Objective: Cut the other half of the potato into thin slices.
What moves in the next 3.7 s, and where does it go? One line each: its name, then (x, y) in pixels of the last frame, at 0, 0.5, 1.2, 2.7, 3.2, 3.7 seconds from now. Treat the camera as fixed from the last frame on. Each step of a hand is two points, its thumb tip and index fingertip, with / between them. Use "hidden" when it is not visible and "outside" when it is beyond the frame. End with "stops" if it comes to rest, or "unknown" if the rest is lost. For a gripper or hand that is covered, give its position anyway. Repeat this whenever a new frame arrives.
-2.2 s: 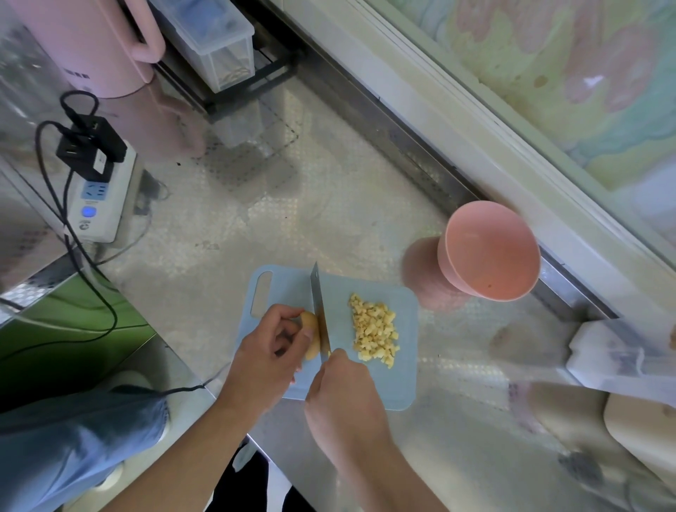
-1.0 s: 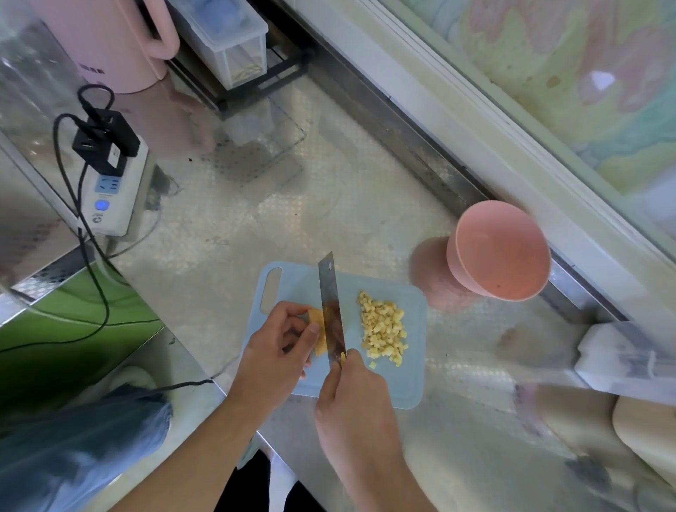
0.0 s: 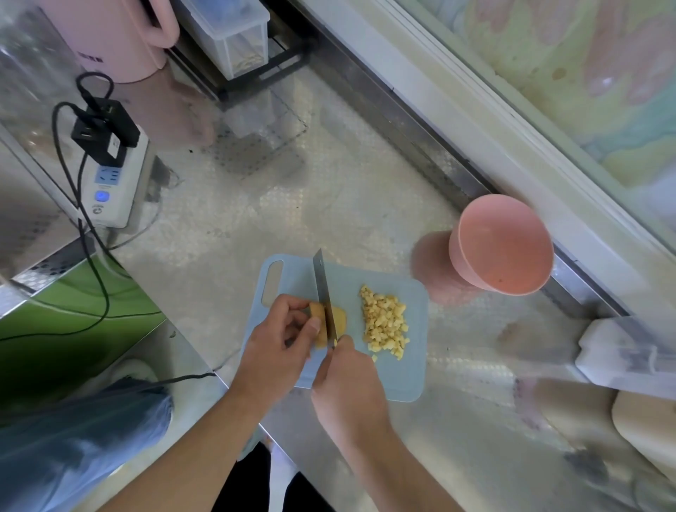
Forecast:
left hand: (316, 320)/(312, 314) (316, 318)/(311, 313) (313, 318)/(310, 314) (312, 316)/(307, 326) (311, 318)/(308, 330) (311, 317)/(307, 332)
right hand: (332, 364)/(329, 361) (341, 350)/(337, 366) (337, 364)/(334, 377) (339, 357)/(337, 375) (339, 355)/(336, 371) (332, 358)/(329, 371)

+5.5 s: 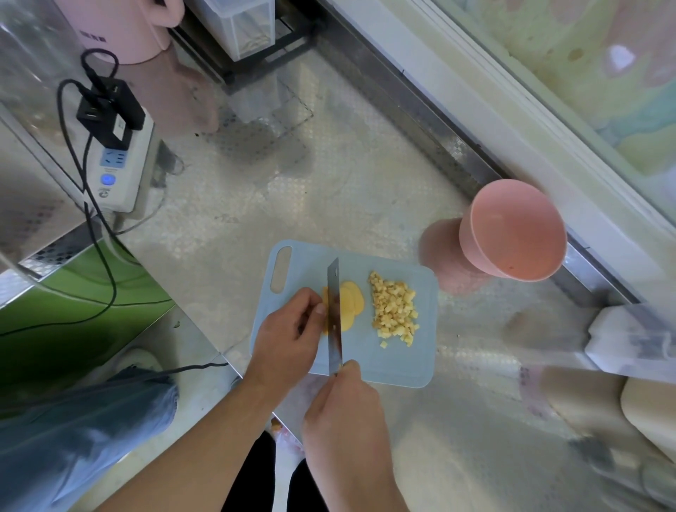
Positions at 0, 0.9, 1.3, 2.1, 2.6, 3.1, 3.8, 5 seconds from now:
kitchen knife: (334, 315) (328, 291) (330, 291) (377, 307) (368, 304) (401, 304) (404, 302) (417, 305)
stack of potato slices: (350, 304) (350, 304) (350, 304) (350, 309) (306, 316) (301, 310) stops
left hand: (319, 305)/(317, 323) (318, 308)/(317, 322) (321, 304)/(319, 316) (347, 304)/(319, 307) (294, 310)/(286, 316) (362, 318)/(355, 310) (361, 263)/(370, 273) (368, 311)/(355, 286)
right hand: (328, 373)/(327, 378) (319, 355)/(324, 357) (331, 348)/(331, 358) (379, 364)/(380, 385) (374, 362)/(376, 382) (399, 360)/(397, 379) (431, 362)/(433, 346) (425, 366)/(434, 389)

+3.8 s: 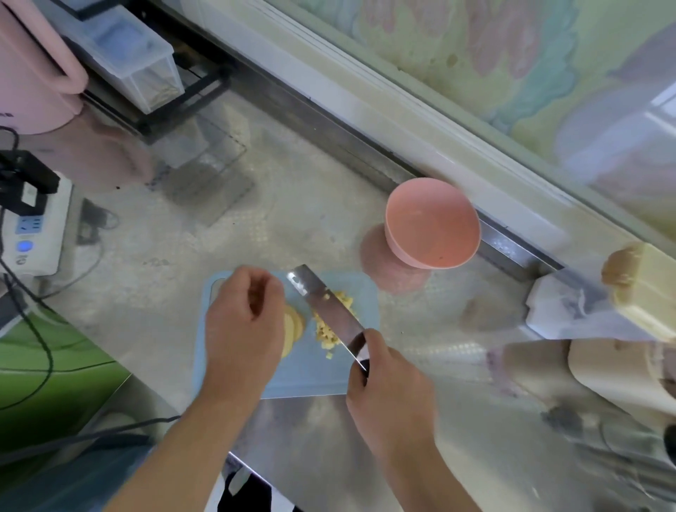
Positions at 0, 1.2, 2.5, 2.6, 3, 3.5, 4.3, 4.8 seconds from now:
kitchen knife: (328, 310) (342, 310) (316, 316) (320, 316) (344, 313) (341, 308) (316, 302) (320, 311)
potato half: hidden hidden (298, 317) (298, 317) (306, 321) (254, 282) (246, 287) (250, 287)
stack of potato slices: (289, 328) (289, 328) (237, 347) (238, 346) (232, 344) stops
left hand: (271, 281)/(278, 289) (302, 326)/(288, 304) (253, 359)/(256, 314) (253, 357)/(257, 313) (317, 330)/(310, 295) (256, 281)/(258, 270) (239, 289)/(249, 276) (259, 305)/(256, 278)
right hand: (362, 362)/(362, 347) (358, 368)/(367, 389) (333, 374)/(334, 394) (337, 376)/(338, 393) (357, 374)/(363, 394) (356, 368)/(366, 387) (332, 361)/(340, 379) (336, 368)/(340, 389)

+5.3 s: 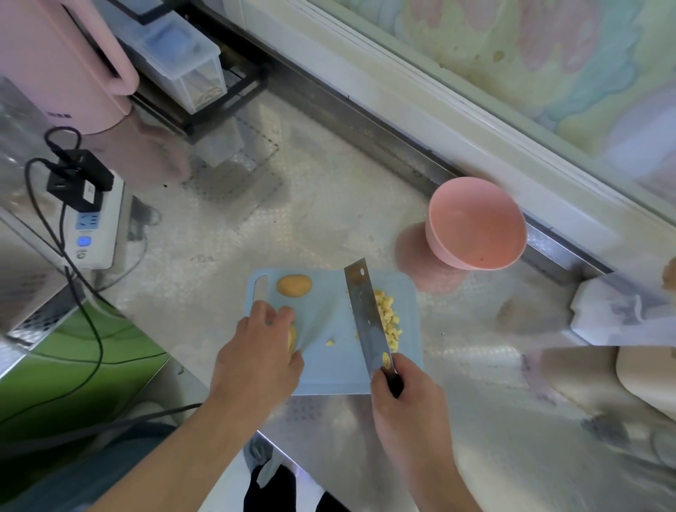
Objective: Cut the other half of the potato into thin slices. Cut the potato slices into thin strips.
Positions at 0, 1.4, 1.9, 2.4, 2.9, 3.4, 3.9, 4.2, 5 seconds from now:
kitchen knife: (367, 316) (357, 313) (341, 316) (345, 313) (343, 312) (340, 305) (341, 305) (342, 309) (359, 309)
potato half: (295, 285) (321, 301) (323, 310) stops
left hand: (297, 347)/(290, 317) (321, 303)/(307, 296) (323, 307)/(312, 298) (327, 312)/(325, 292) (327, 313)/(325, 300) (320, 310)/(318, 302) (317, 313)/(318, 305) (321, 315)/(318, 308) (291, 437)/(285, 419)
right hand: (384, 374)/(393, 397) (371, 367)/(370, 382) (354, 370)/(355, 386) (356, 369)/(359, 385) (353, 360)/(360, 385) (353, 353)/(357, 379) (353, 354)/(358, 378) (354, 359)/(357, 381) (370, 356)/(374, 384)

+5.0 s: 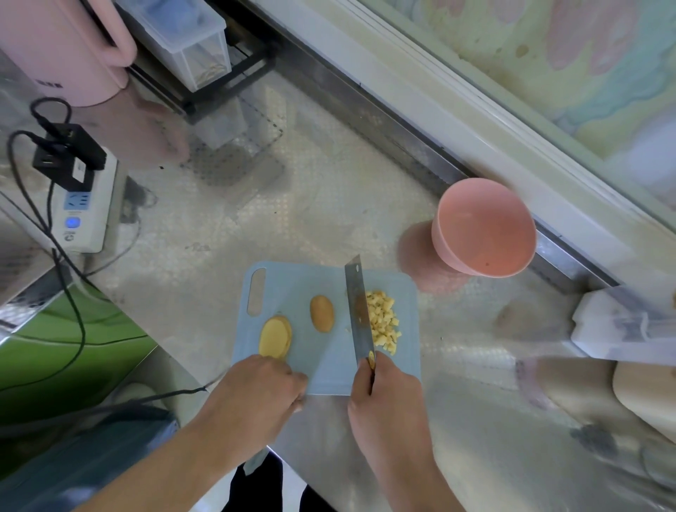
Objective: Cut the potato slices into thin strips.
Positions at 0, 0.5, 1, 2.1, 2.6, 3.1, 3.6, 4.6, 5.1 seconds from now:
kitchen knife: (359, 310) (409, 305) (379, 314) (331, 303) (337, 298) (331, 305) (330, 294) (327, 308) (328, 301)
left hand: (282, 436)/(277, 419) (351, 345)/(346, 348) (309, 304)/(314, 291) (321, 311)/(318, 307) (317, 312)/(318, 307) (316, 311)/(317, 307) (317, 313)/(316, 310) (317, 315)/(312, 314) (307, 310)/(313, 310)
right hand: (368, 360)/(370, 389) (412, 361)/(413, 394) (388, 364)/(392, 396) (345, 364)/(342, 373) (340, 352)/(333, 362) (343, 365)/(340, 379) (342, 357)/(334, 365) (343, 372)/(335, 379) (336, 356)/(332, 368)

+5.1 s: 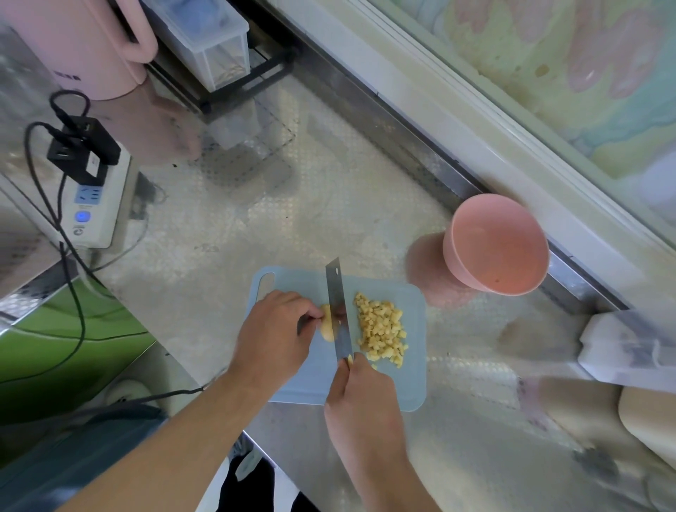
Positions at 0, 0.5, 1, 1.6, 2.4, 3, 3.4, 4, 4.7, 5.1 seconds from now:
kitchen knife: (338, 310) (334, 313) (329, 305) (342, 308) (330, 311) (328, 307) (326, 305) (328, 316) (338, 348) (354, 295)
left hand: (315, 318)/(321, 319) (318, 321)/(318, 322) (317, 319)/(318, 323) (321, 324)/(317, 322) (315, 320)/(318, 322) (315, 320)/(318, 323) (313, 321)/(316, 325) (312, 300)/(319, 303) (401, 285)/(370, 309) (324, 328)/(326, 298)
right hand: (343, 367)/(339, 379) (344, 370)/(342, 389) (341, 373)/(338, 377) (348, 362)/(346, 384) (340, 366)/(339, 385) (340, 376)/(336, 381) (335, 375)/(332, 379) (335, 374)/(332, 382) (340, 367)/(334, 379) (354, 347)/(352, 375)

